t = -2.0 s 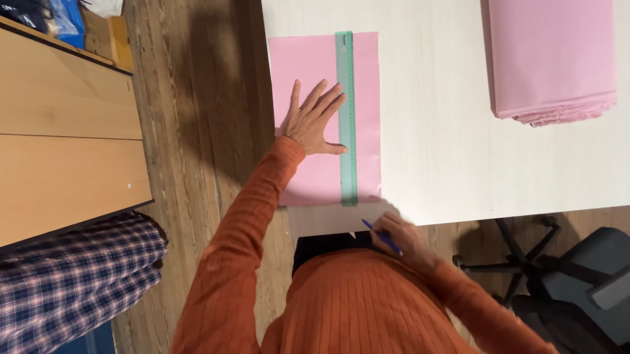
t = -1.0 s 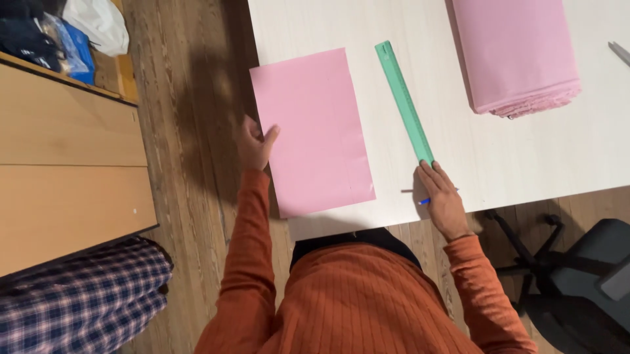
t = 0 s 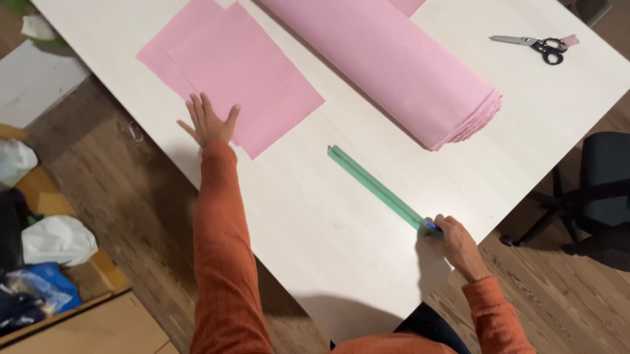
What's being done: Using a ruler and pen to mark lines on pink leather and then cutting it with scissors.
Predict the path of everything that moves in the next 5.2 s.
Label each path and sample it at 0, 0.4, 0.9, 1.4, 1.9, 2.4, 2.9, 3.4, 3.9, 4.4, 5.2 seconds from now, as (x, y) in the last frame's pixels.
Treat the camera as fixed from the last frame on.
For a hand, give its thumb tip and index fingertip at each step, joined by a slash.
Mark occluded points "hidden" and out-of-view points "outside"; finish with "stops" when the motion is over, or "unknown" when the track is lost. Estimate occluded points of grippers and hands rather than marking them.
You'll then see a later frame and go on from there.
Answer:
green transparent ruler: (382, 191) (431, 133) outside outside outside outside hidden hidden hidden hidden hidden
blue pen: (434, 227) (495, 197) (509, 2) outside outside outside hidden hidden hidden hidden hidden
marked pink leather piece: (246, 81) (277, 143) (358, 215) (364, 203) (367, 201) (360, 203) (341, 201) (356, 225) (354, 235) (368, 220) (362, 224)
stack of pink leather sheets: (204, 61) (249, 112) (321, 184) (334, 188) (339, 192) (333, 192) (315, 182) (342, 196) (365, 206) stops
black-handled scissors: (535, 44) (535, 44) (535, 44) (533, 44) (530, 43) (528, 43) (522, 58) (533, 189) (411, 323) (309, 350) (303, 321)
left hand: (236, 107)/(197, 92) (262, 169)/(230, 145) (348, 244)/(307, 222) (359, 234)/(328, 235) (367, 232)/(332, 240) (360, 235)/(330, 239) (333, 235)/(311, 227) (323, 250)/(309, 231) (318, 233)/(319, 209) (325, 286)/(339, 271) (322, 291)/(322, 291)
right hand: (424, 239)/(430, 227) (470, 200)/(474, 172) (481, 12)/outside outside outside (561, 50)/(552, 37) (526, 81)/(543, 72) (521, 208)/(517, 198) (413, 343)/(396, 335) outside (290, 332)/(281, 327)

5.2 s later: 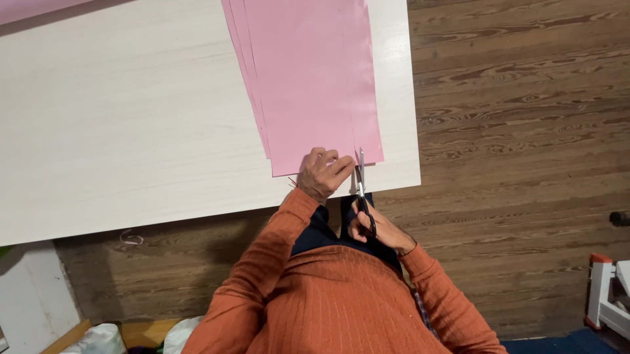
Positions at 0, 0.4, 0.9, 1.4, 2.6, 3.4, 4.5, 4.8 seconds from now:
marked pink leather piece: (313, 79) (313, 82) (314, 82) (316, 89) (320, 118) (322, 123) (324, 128) (325, 128)
black-handled scissors: (361, 195) (359, 191) (358, 191) (359, 196) (359, 211) stops
left hand: (347, 160)/(349, 162) (347, 161)/(348, 165) (347, 162)/(347, 167) (345, 165)/(346, 173) (350, 194)/(348, 201) (354, 204)/(352, 207) (353, 216)/(354, 213) (352, 218)/(352, 215)
right hand: (360, 211)/(352, 216) (359, 207)/(351, 212) (355, 207)/(350, 213) (352, 212)/(352, 218) (352, 229)/(353, 233) (353, 231)/(353, 237) (352, 229)/(345, 230) (353, 226)/(343, 224)

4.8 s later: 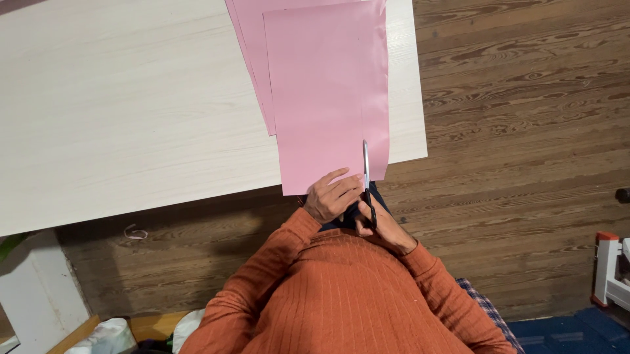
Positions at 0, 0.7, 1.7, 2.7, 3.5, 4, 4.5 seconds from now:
marked pink leather piece: (330, 98) (329, 99) (321, 73) (288, 81) stops
black-handled scissors: (367, 185) (367, 185) (358, 195) (402, 120) stops
left hand: (360, 191)/(360, 188) (359, 192)/(359, 187) (325, 153)/(331, 146) (241, 151)/(240, 146) stops
right hand: (361, 200)/(351, 200) (358, 201)/(350, 199) (362, 216)/(348, 210) (375, 131)/(382, 134) stops

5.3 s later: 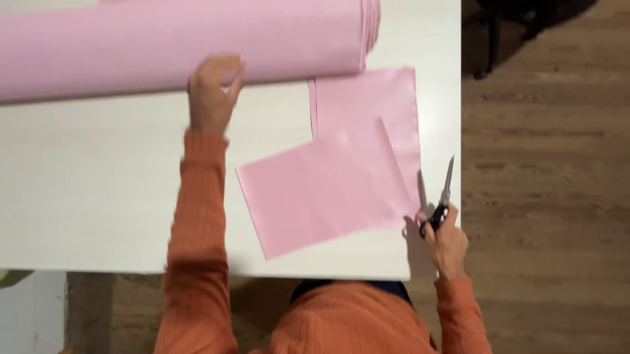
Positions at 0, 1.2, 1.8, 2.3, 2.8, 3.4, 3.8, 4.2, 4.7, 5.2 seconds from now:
black-handled scissors: (444, 200) (432, 168) stops
left hand: (240, 69)/(236, 62) outside (349, 187)/(343, 155) (302, 218)/(278, 193) (301, 217)/(280, 193) (302, 219)/(280, 193) (303, 219)/(280, 193) (303, 220)/(280, 193) (303, 220)/(281, 193) (311, 233)/(280, 194)
right hand: (419, 213)/(443, 205) (405, 171)/(425, 145) (394, 135)/(394, 133) (389, 138)/(398, 126) (384, 146)/(401, 137) stops

